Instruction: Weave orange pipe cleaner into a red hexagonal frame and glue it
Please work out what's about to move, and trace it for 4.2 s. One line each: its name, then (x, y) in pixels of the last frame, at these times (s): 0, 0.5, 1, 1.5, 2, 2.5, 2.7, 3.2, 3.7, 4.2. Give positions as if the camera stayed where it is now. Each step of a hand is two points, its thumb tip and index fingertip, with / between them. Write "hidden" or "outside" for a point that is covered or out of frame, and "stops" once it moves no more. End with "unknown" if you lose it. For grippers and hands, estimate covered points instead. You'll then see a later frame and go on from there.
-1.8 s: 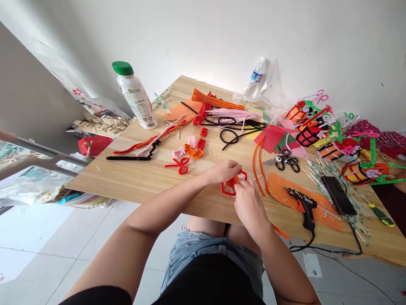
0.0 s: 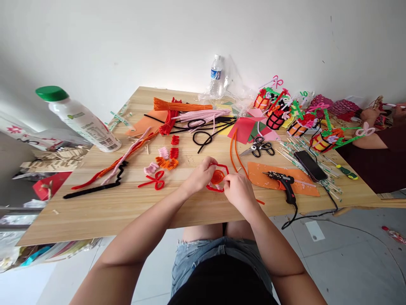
red hexagonal pipe cleaner frame with orange woven base: (218, 178) (216, 178) (215, 178) (213, 179) stops
left hand: (215, 166)/(217, 165) (210, 167)/(215, 166) (210, 168)/(218, 168) (211, 174)/(219, 169) (209, 175)/(217, 174) (208, 175)/(216, 174) (208, 176)/(215, 174) (210, 172)/(215, 170) (210, 174)/(216, 170) (209, 175)/(217, 170)
right hand: (227, 182)/(224, 185) (226, 181)/(222, 181) (221, 182)/(221, 182) (221, 181)/(220, 181) (220, 181)/(218, 182) (227, 189)/(222, 187) (225, 186)/(221, 186) (222, 182)/(218, 181) (219, 184)/(216, 184) (223, 181)/(219, 181)

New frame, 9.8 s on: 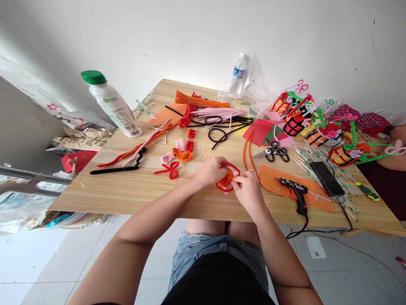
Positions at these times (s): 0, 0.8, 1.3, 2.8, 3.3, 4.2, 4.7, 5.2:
left hand: (223, 170)/(227, 168) (222, 172)/(222, 175) (225, 173)/(221, 176) (226, 171)/(227, 173) (226, 170)/(225, 172) stops
right hand: (234, 182)/(230, 183) (237, 178)/(234, 183) (235, 181)/(232, 187) (250, 173)/(249, 172) (257, 165)/(255, 165) (239, 167)/(236, 167) (235, 165)/(237, 167) (235, 163)/(237, 168)

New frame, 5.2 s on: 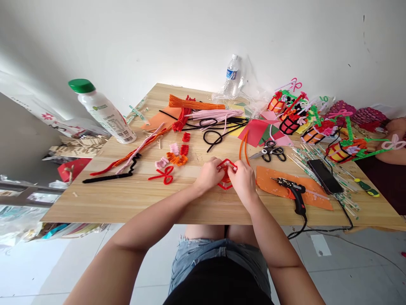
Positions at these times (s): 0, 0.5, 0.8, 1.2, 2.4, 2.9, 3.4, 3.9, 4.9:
red hexagonal pipe cleaner frame with orange woven base: (226, 174) (229, 177) (229, 179) (229, 181) (230, 182) (229, 182) (230, 183) (230, 182) (232, 178)
left hand: (221, 170)/(221, 172) (222, 177)/(227, 169) (221, 177)/(228, 170) (219, 178)/(228, 170) (220, 178)/(229, 171) (221, 178)/(229, 172) (222, 179)/(229, 172) (222, 180)/(229, 172) (235, 171)/(234, 169)
right hand: (230, 165)/(232, 170) (236, 172)/(235, 169) (238, 185)/(233, 179) (229, 196)/(225, 185) (237, 191)/(231, 185) (232, 191)/(226, 187) (233, 191)/(226, 188) (234, 191)/(226, 187) (236, 165)/(232, 164)

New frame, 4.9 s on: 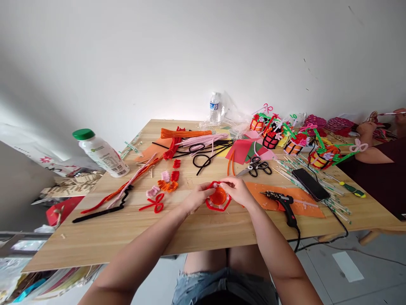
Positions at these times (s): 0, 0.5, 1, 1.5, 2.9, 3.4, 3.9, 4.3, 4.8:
red hexagonal pipe cleaner frame with orange woven base: (218, 197) (217, 193) (217, 193) (217, 197) (217, 191) (257, 191) (259, 201) (228, 195) (227, 199)
black hot glue gun: (284, 202) (284, 202) (284, 202) (284, 202) (283, 200) (285, 201) (364, 203) (275, 212) (253, 206)
left hand: (219, 189)/(221, 187) (218, 185)/(218, 186) (217, 186)/(217, 188) (217, 191)/(216, 190) (220, 189)/(220, 187) (250, 190)/(249, 187) (254, 195)/(254, 193) (226, 189)/(227, 186) (229, 187)/(223, 190)
right hand: (220, 184)/(217, 182) (220, 184)/(220, 183) (219, 186)/(219, 185) (220, 189)/(219, 187) (283, 207)/(288, 206) (283, 206)/(284, 210) (348, 204)/(347, 205) (270, 222)/(261, 217) (247, 213)/(246, 211)

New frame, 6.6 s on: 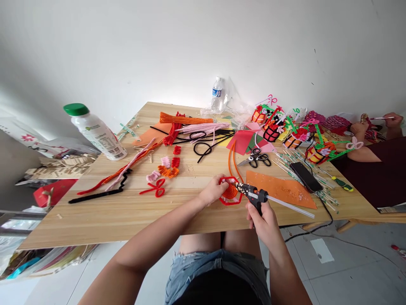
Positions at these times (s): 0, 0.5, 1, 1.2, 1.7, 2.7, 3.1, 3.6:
red hexagonal pipe cleaner frame with orange woven base: (230, 191) (230, 190) (231, 190) (231, 190) (230, 189) (226, 183) (219, 176) (213, 170)
black hot glue gun: (254, 196) (255, 196) (255, 196) (254, 196) (263, 202) (287, 185) (282, 184) (283, 187)
left hand: (232, 183)/(230, 182) (232, 184)/(230, 182) (232, 183)/(230, 182) (231, 183)/(230, 182) (232, 182)/(228, 181) (227, 175)/(224, 175) (222, 168)/(218, 168) (215, 163)/(213, 161)

